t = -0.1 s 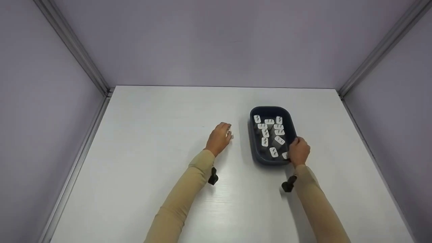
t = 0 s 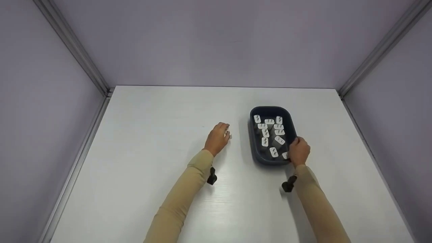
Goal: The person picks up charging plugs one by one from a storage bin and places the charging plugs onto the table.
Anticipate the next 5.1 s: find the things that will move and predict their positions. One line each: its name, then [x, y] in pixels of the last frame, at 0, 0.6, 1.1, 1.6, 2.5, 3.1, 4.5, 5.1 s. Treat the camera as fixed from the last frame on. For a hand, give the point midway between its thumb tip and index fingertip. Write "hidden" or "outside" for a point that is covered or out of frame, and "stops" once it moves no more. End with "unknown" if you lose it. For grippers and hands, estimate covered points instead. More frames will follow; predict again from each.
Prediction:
white charging plug: [227, 134] [214, 131] hidden hidden [189, 123] [189, 124] hidden [188, 127]
left hand: [229, 128] [217, 127] [203, 123] [193, 124] [191, 123] [190, 123] [196, 123] [209, 126]

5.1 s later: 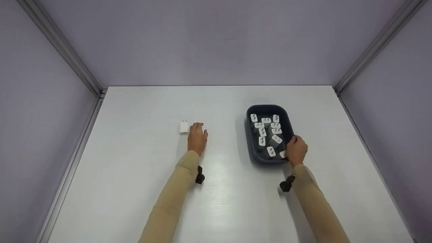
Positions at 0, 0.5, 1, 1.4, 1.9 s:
left hand: [205, 127] [218, 129] [228, 130] [235, 132] [249, 136]

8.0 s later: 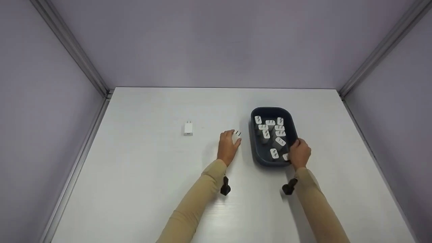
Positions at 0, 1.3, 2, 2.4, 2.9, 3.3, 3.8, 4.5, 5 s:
white charging plug: [236, 136] [204, 137] [191, 139] [189, 139] [188, 138] [190, 139] [189, 140] stops
left hand: [237, 134] [207, 135] [194, 136] [191, 136] [190, 135] [191, 133] [198, 133] [217, 135] [232, 139]

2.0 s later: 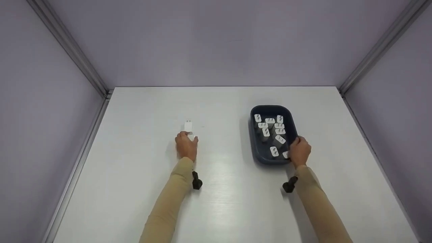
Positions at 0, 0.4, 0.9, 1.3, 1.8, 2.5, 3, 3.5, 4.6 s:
left hand: [194, 135] [191, 135] [189, 134] [191, 132] [198, 132] [217, 134] [232, 138] [249, 142] [265, 145]

